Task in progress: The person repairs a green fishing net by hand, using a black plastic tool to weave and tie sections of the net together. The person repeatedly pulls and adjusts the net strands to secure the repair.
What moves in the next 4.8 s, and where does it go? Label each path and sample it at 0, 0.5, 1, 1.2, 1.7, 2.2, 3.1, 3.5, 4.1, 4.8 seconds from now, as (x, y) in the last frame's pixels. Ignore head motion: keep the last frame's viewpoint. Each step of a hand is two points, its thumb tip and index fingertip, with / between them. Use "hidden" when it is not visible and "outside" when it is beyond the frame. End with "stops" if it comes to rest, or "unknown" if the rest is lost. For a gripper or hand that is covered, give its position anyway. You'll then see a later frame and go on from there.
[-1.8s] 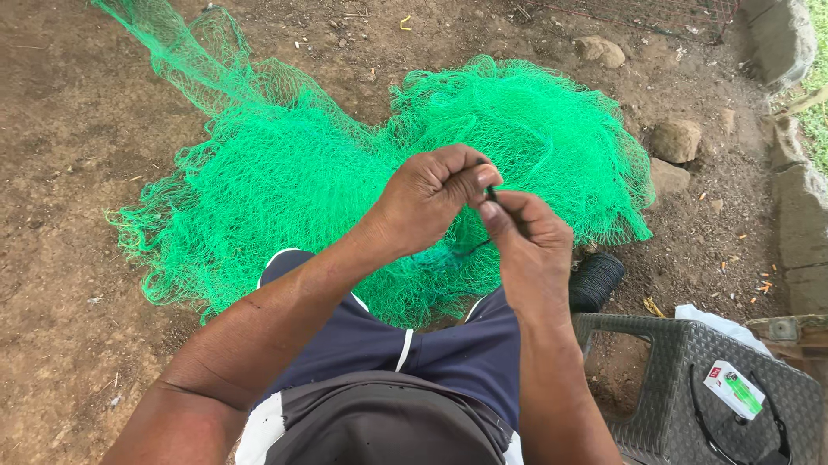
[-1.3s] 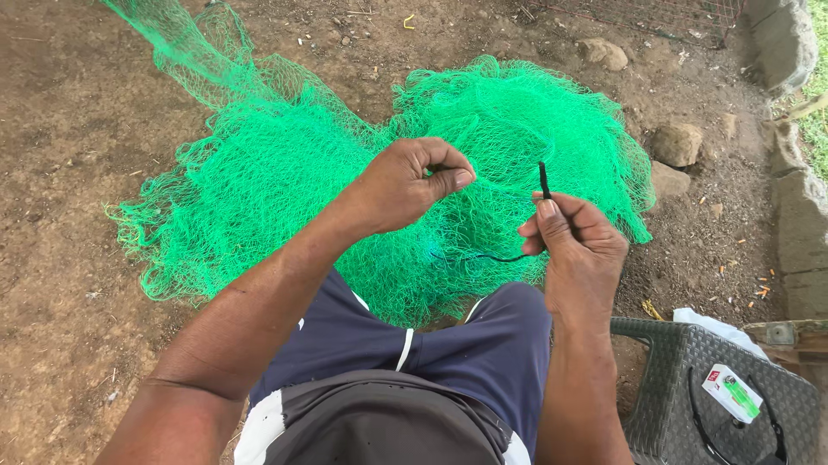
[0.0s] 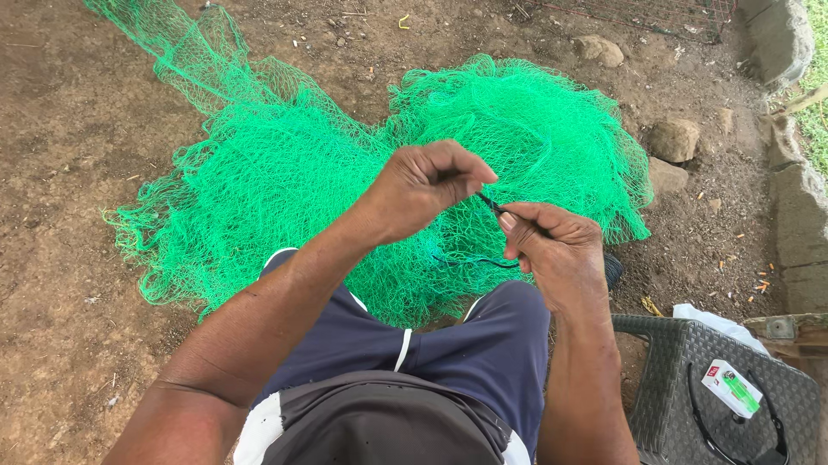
black cord with stiff needle tip: (492, 205) (473, 171) (503, 197) (538, 183) (513, 191) (506, 196) (498, 190) (497, 207) (582, 193) (576, 191)
left hand: (478, 186)/(486, 183) (460, 147)/(468, 153) (491, 190)/(496, 189) (467, 186)/(474, 181) (484, 184)/(478, 177) (494, 201)/(509, 188) (489, 195)/(495, 190) (488, 216)/(492, 203) (489, 224)/(491, 220) (492, 214)/(498, 214)
right hand: (506, 217)/(502, 209) (516, 224)/(513, 211) (505, 206)/(504, 195) (537, 206)/(535, 200) (528, 203)/(526, 199) (514, 204)/(510, 197) (505, 212)/(499, 203) (505, 223)/(500, 215) (584, 219)/(572, 212) (582, 215)/(569, 208)

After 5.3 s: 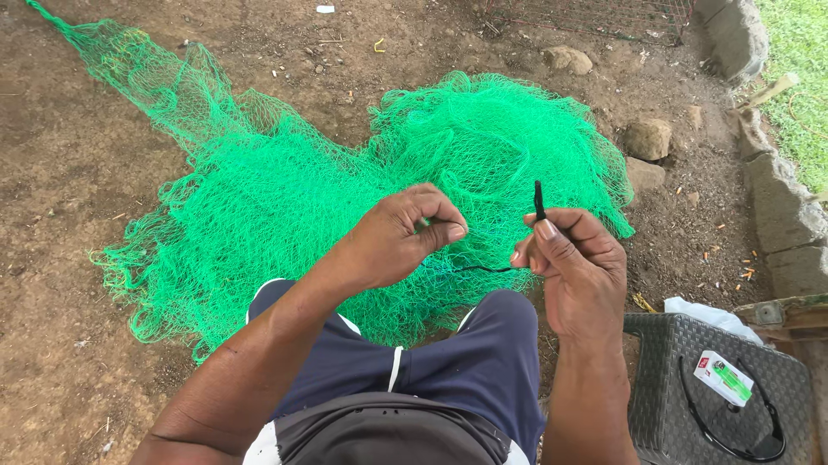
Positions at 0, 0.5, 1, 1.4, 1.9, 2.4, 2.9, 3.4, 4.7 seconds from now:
black cord with stiff needle tip: (540, 203) (490, 226) (481, 237) (474, 232) (439, 211) (486, 222) (516, 205) (511, 211) (447, 236)
green fishing net: (361, 207) (361, 205) (359, 203) (364, 200) (382, 194) (403, 196) (392, 199) (382, 195) (371, 198)
left hand: (461, 235)/(460, 232) (462, 221)/(460, 219) (454, 214)/(453, 213) (468, 238)/(480, 215) (425, 185)/(446, 199) (484, 198)/(496, 216) (463, 221)/(467, 213) (461, 207)/(461, 204) (428, 215)/(442, 220)
right hand: (547, 225)/(537, 220) (506, 238)/(502, 228) (499, 247)/(494, 239) (483, 241)/(477, 235) (512, 252)/(505, 237) (491, 245)/(492, 217) (525, 230)/(518, 224) (518, 228)/(519, 218) (475, 263)/(471, 250)

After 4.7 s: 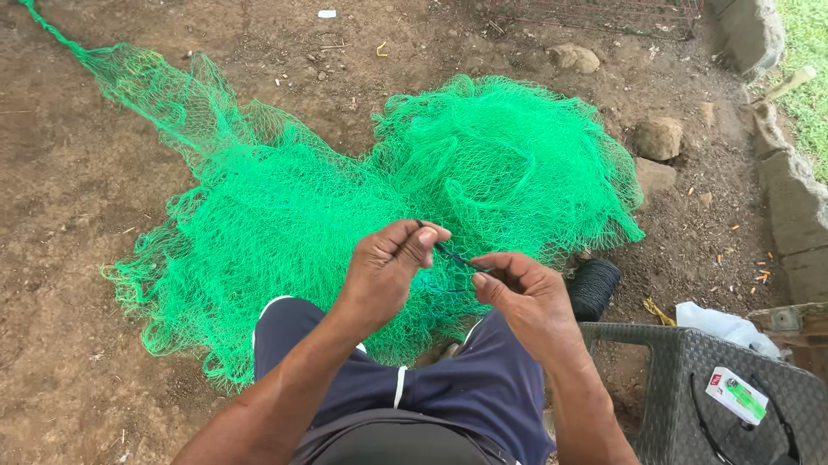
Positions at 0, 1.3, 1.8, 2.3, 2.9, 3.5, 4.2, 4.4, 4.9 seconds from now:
black cord with stiff needle tip: (449, 253) (475, 256) (508, 227) (510, 220) (482, 235) (459, 250) (462, 238) (464, 241) (514, 225)
left hand: (429, 234)/(444, 238) (440, 266)/(448, 244) (437, 254)/(438, 247) (432, 249)/(433, 241) (439, 258)/(438, 253) (446, 248)/(453, 239) (448, 217)/(459, 219) (461, 226)/(473, 229) (440, 238)/(443, 234)
right hand: (478, 280)/(474, 266) (480, 276)/(478, 266) (505, 251)/(497, 239) (511, 242)/(507, 235) (489, 244)/(488, 233) (472, 259)/(465, 252) (481, 265)/(479, 236) (463, 257)/(461, 231) (521, 247)/(511, 241)

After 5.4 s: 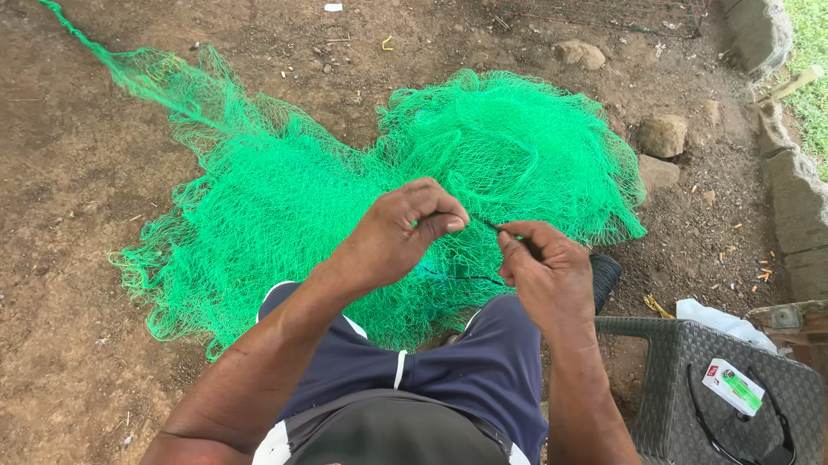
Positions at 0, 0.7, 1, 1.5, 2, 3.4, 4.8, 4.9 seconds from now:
black cord with stiff needle tip: (493, 226) (486, 236) (456, 218) (480, 231) (538, 214) (462, 219) (537, 210) (523, 214)
left hand: (460, 221)/(458, 216) (474, 242)/(485, 230) (450, 194)/(460, 197) (477, 219)/(484, 214) (451, 228)/(456, 223) (452, 201)/(463, 196) (457, 229)/(460, 222) (458, 226)/(459, 219)
right hand: (506, 237)/(501, 233) (496, 244)/(487, 240) (499, 257)/(489, 248) (480, 244)/(476, 232) (531, 233)/(521, 224) (494, 242)/(482, 231) (540, 234)/(528, 222) (527, 233)/(517, 223)

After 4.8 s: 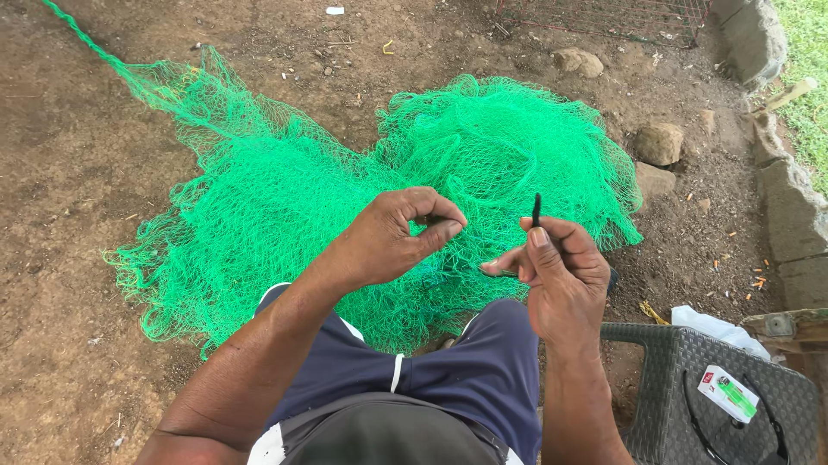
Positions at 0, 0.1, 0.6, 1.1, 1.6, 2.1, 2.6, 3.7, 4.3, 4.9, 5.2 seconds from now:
black cord with stiff needle tip: (536, 213) (522, 217) (471, 242) (470, 228) (480, 230) (523, 219) (493, 234) (474, 234) (540, 218) (496, 235) (483, 241)
left hand: (456, 231)/(459, 224) (457, 228)/(459, 221) (468, 226)/(474, 222) (458, 205)/(471, 204) (473, 219)/(482, 219) (453, 227)/(452, 226) (459, 234)/(466, 229) (467, 218)/(475, 215) (454, 231)/(461, 220) (479, 235)/(486, 222) (473, 226)/(480, 216)
right hand: (539, 237)/(527, 225) (526, 236)/(516, 226) (486, 255)/(480, 250) (492, 252)/(485, 235) (483, 244)/(481, 229) (532, 239)/(520, 233) (504, 245)/(500, 242) (489, 248)/(488, 226) (539, 236)/(526, 231) (501, 244)/(498, 237) (493, 254)/(488, 245)

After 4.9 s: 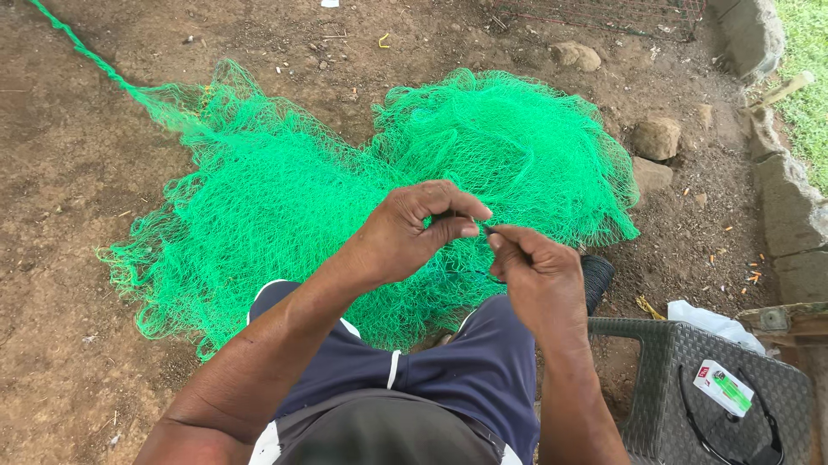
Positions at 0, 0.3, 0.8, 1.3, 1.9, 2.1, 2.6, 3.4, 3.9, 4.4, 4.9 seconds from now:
black cord with stiff needle tip: (492, 230) (479, 236) (482, 231) (464, 207) (508, 219) (537, 218) (520, 224) (496, 232) (472, 222) (502, 222) (531, 216)
left hand: (474, 230)/(482, 217) (469, 220)/(475, 210) (473, 227)/(482, 217) (448, 182)/(453, 179) (473, 220)/(478, 210) (459, 224)/(466, 218) (478, 226)/(470, 217) (482, 229)/(492, 221) (465, 203)/(472, 202) (458, 224)/(465, 217) (458, 209)/(459, 208)
right hand: (497, 239)/(494, 231) (489, 248)/(484, 240) (492, 245)/(484, 238) (512, 253)/(509, 232) (512, 236)/(503, 227) (544, 237)/(534, 231) (524, 233)/(522, 229) (501, 245)/(495, 237) (513, 244)/(507, 225) (513, 238)/(501, 234) (535, 231)/(526, 227)

